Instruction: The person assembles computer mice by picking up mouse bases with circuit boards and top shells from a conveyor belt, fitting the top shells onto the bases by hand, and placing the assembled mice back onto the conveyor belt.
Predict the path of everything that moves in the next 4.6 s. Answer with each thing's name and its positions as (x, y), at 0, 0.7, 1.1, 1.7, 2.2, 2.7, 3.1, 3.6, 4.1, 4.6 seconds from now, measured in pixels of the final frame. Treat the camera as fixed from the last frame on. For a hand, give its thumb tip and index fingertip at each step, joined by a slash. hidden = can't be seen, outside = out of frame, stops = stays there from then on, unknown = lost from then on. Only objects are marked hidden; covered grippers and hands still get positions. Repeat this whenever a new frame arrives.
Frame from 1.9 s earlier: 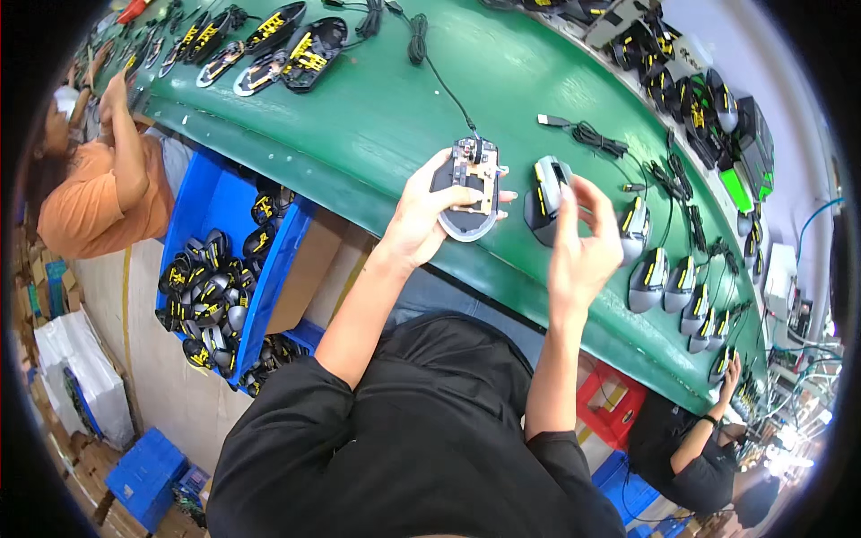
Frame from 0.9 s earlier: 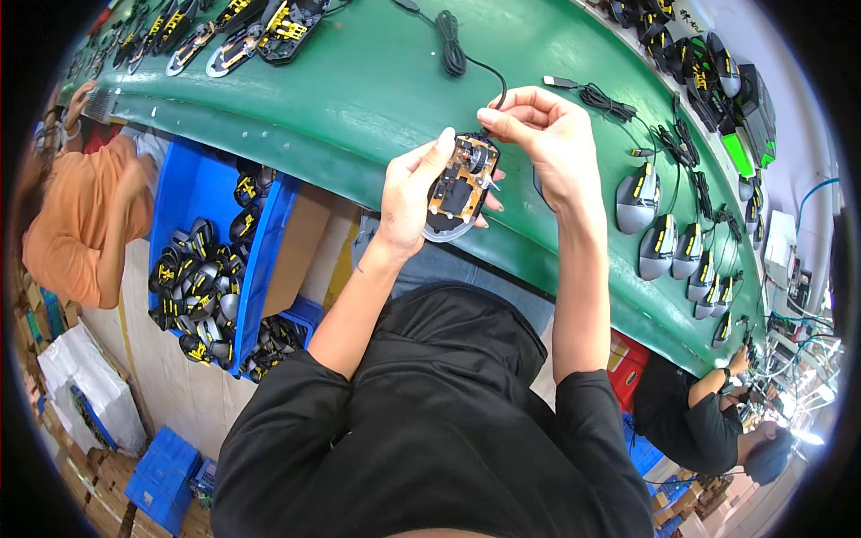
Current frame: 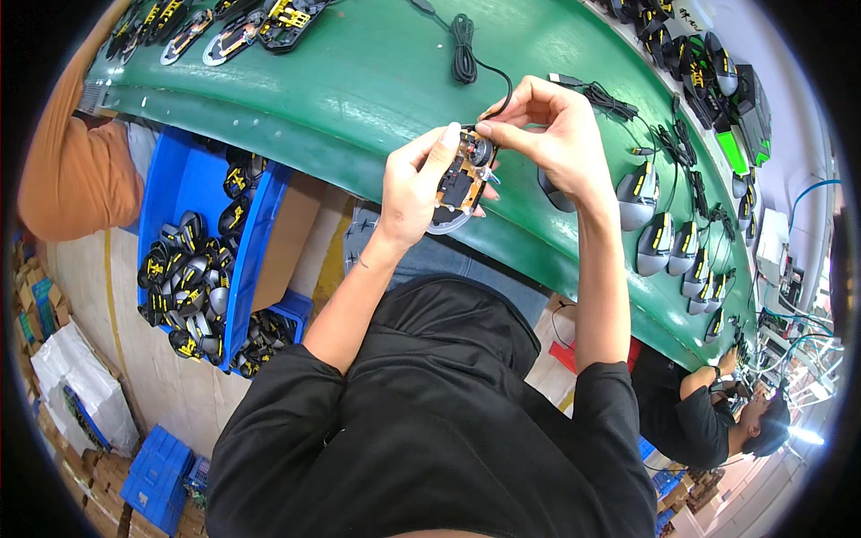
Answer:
mouse base with circuit board and cable: (461, 178) (450, 167) (454, 166) (433, 147) (433, 146) (439, 160) (458, 152) (473, 146) (469, 162) (463, 162)
grey and black mouse top shell with yellow buttons: (556, 186) (556, 186) (556, 186) (556, 186) (556, 163) (454, 147) (467, 139) (476, 150) (469, 172) (462, 175)
left hand: (448, 124)/(484, 142) (433, 122)/(466, 121) (433, 119)/(467, 130) (410, 111)/(443, 111) (405, 106)/(458, 101) (413, 115)/(455, 104) (478, 130)/(472, 104) (457, 141)/(464, 113) (470, 170)/(473, 140) (456, 162)/(471, 142)
right hand: (487, 127)/(501, 120) (487, 157)/(492, 154) (478, 169)/(481, 145) (446, 175)/(426, 137) (546, 167)/(574, 142) (442, 171)/(469, 115) (454, 179)/(489, 119) (473, 196)/(500, 144) (475, 203)/(494, 156) (469, 204)/(489, 167)

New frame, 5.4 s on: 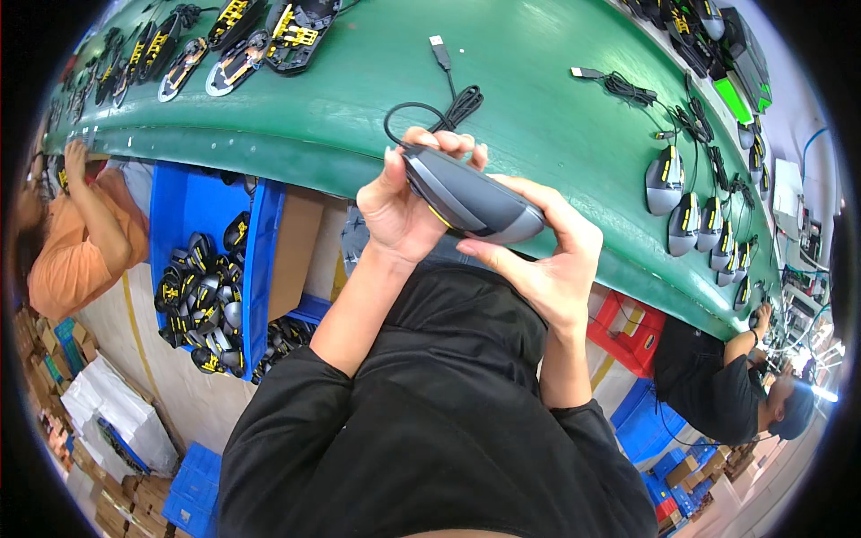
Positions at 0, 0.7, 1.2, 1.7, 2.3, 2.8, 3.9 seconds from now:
grey and black mouse top shell with yellow buttons: (474, 196) (616, 59) (604, 147) (617, 141) stops
mouse base with circuit board and cable: (237, 65) (237, 65) (237, 65) (237, 65) (265, 59) (266, 68) (378, 130)
grey and black mouse top shell with yellow buttons: (299, 35) (299, 35) (299, 35) (299, 35) (318, 29) (535, 94) (535, 94)
left hand: (382, 163)/(434, 146) (467, 161)/(464, 109) (439, 140)/(453, 125) (439, 139)/(453, 128) (273, 70)/(261, 37) (282, 69)/(261, 42) (351, 97)/(405, 90)
right hand: (469, 239)/(509, 175) (624, 72)/(616, 67) (606, 157)/(627, 176) (595, 149)/(642, 148) (323, 27)/(360, 27) (574, 83)/(620, 82) (403, 130)/(392, 124)

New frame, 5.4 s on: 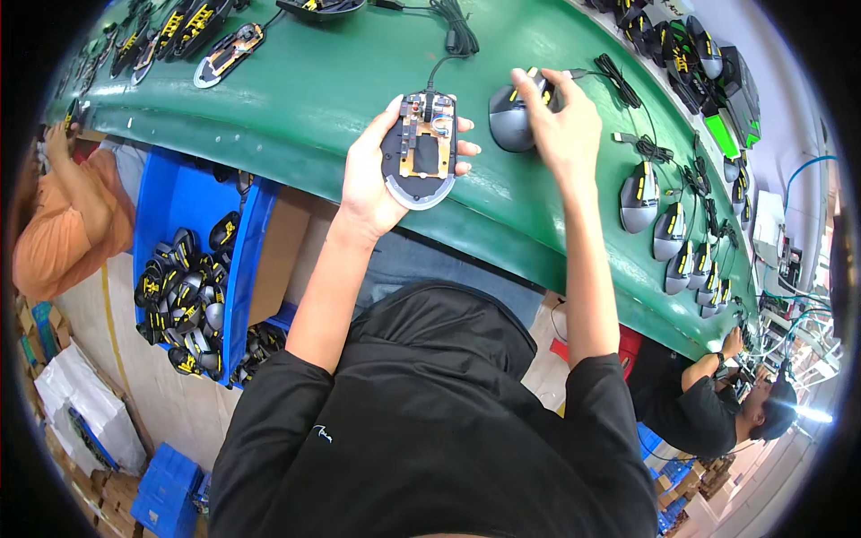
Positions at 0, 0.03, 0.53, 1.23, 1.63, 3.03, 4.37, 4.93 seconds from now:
mouse base with circuit board and cable: (421, 149) (422, 148) (428, 154) (445, 165) (460, 164) hidden hidden hidden
grey and black mouse top shell with yellow buttons: (522, 112) (522, 112) (444, 144) (451, 156) (460, 175) (584, 156) (602, 148) (602, 148)
mouse base with circuit board and cable: (229, 55) (229, 55) (229, 55) (229, 55) (229, 55) (229, 55) (259, 71) (424, 155)
grey and black mouse top shell with yellow buttons: (320, 8) (320, 8) (320, 8) (320, 8) (320, 8) (320, 8) (521, 111) (537, 121)
left hand: (393, 101)/(452, 100) (394, 100)/(453, 99) (407, 112)/(455, 101) (458, 146)/(455, 117) (472, 181)/(469, 144) (454, 174)/(460, 153) (287, 76)/(263, 38) (439, 158)/(434, 101)
right hand: (518, 86)/(548, 73) (511, 90)/(548, 72) (435, 162)/(460, 93) (475, 153)/(497, 102) (479, 194)/(494, 148) (609, 142)/(601, 148) (553, 116)/(549, 116) (457, 138)/(465, 128)

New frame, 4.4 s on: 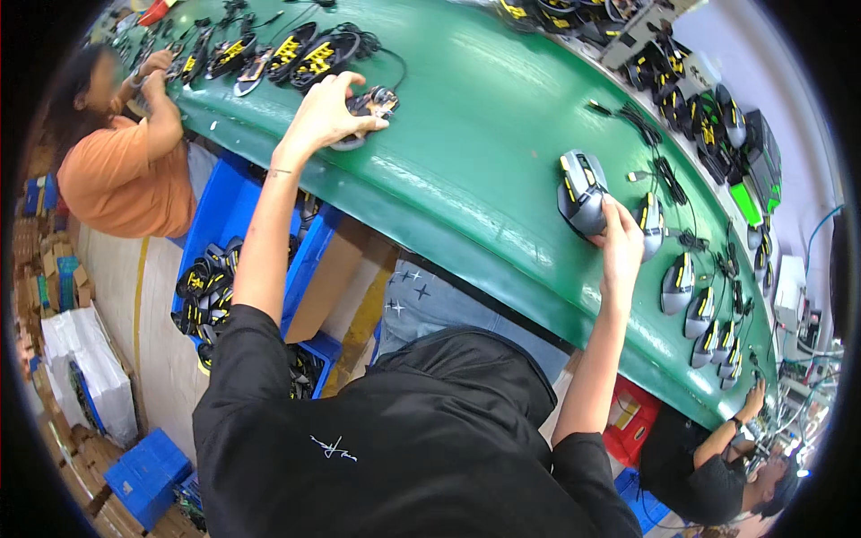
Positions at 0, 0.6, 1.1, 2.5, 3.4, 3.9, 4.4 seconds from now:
mouse base with circuit board and cable: (363, 114) (503, 226) (496, 214) (473, 215) hidden hidden hidden
grey and black mouse top shell with yellow buttons: (583, 192) (598, 205) (598, 205) (482, 205) (482, 197) (566, 146) (593, 200)
left hand: (378, 124)/(359, 80) (512, 227)/(511, 175) (477, 208)/(501, 169) (458, 172)/(492, 165) (484, 240)/(480, 168) (502, 233)/(491, 161) (492, 212)/(489, 168)
right hand: (608, 198)/(603, 197) (528, 211)/(535, 203) (491, 243)/(491, 211) (485, 236)/(530, 199) (485, 235)/(505, 211) (570, 169)/(583, 161) (605, 205)/(629, 211)

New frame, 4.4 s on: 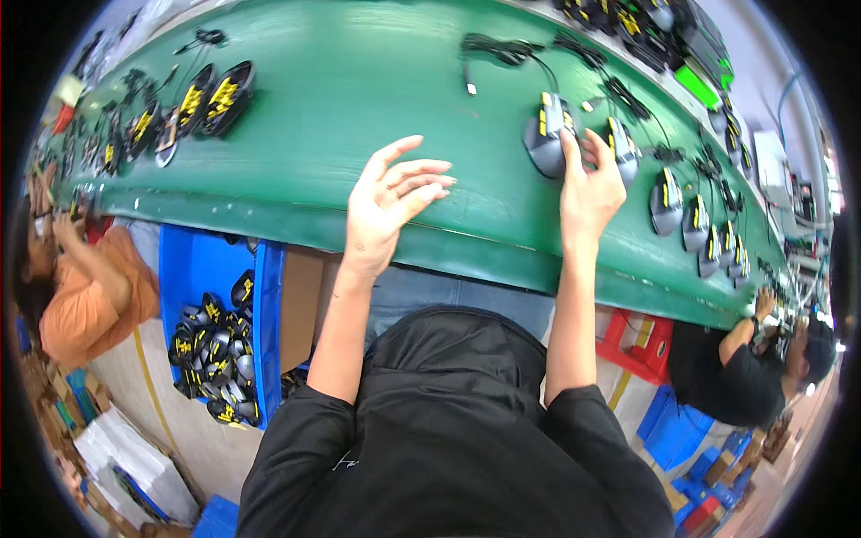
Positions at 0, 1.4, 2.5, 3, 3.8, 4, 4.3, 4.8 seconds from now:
grey and black mouse top shell with yellow buttons: (549, 134) (581, 132) stops
grey and black mouse top shell with yellow buttons: (229, 97) (267, 98) (527, 184) (529, 180) (519, 179) stops
left hand: (435, 186)/(418, 137) (295, 116)/(276, 92) outside outside outside unknown
right hand: (564, 137)/(593, 136) (359, 132)/(349, 104) (501, 218)/(540, 164) (495, 214)/(531, 165) (492, 213)/(527, 168) (491, 211)/(530, 165) (497, 204)/(536, 161) (503, 200)/(546, 159)

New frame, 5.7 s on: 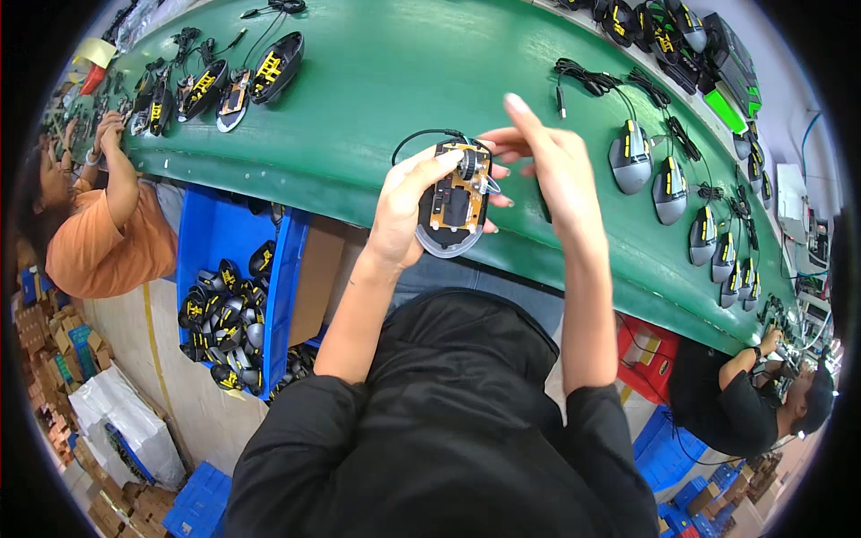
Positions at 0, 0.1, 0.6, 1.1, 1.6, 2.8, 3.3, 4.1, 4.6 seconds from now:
mouse base with circuit board and cable: (455, 198) (457, 197) (463, 163) (465, 206) (465, 207) (459, 209) (450, 193) (437, 185) (434, 184)
left hand: (448, 147)/(487, 145) (450, 146)/(488, 147) (461, 107)/(490, 112) (461, 166)/(480, 167) (465, 169)/(477, 167) (456, 174)/(463, 172) (443, 163)/(452, 154) (424, 155)/(440, 149) (442, 164)/(444, 150)
right hand: (505, 107)/(493, 135) (466, 116)/(464, 144) (477, 78)/(478, 71) (478, 145)/(479, 142) (477, 150)/(478, 144) (469, 158)/(470, 154) (508, 162)/(494, 197) (448, 207)/(449, 176) (455, 239)/(447, 191)

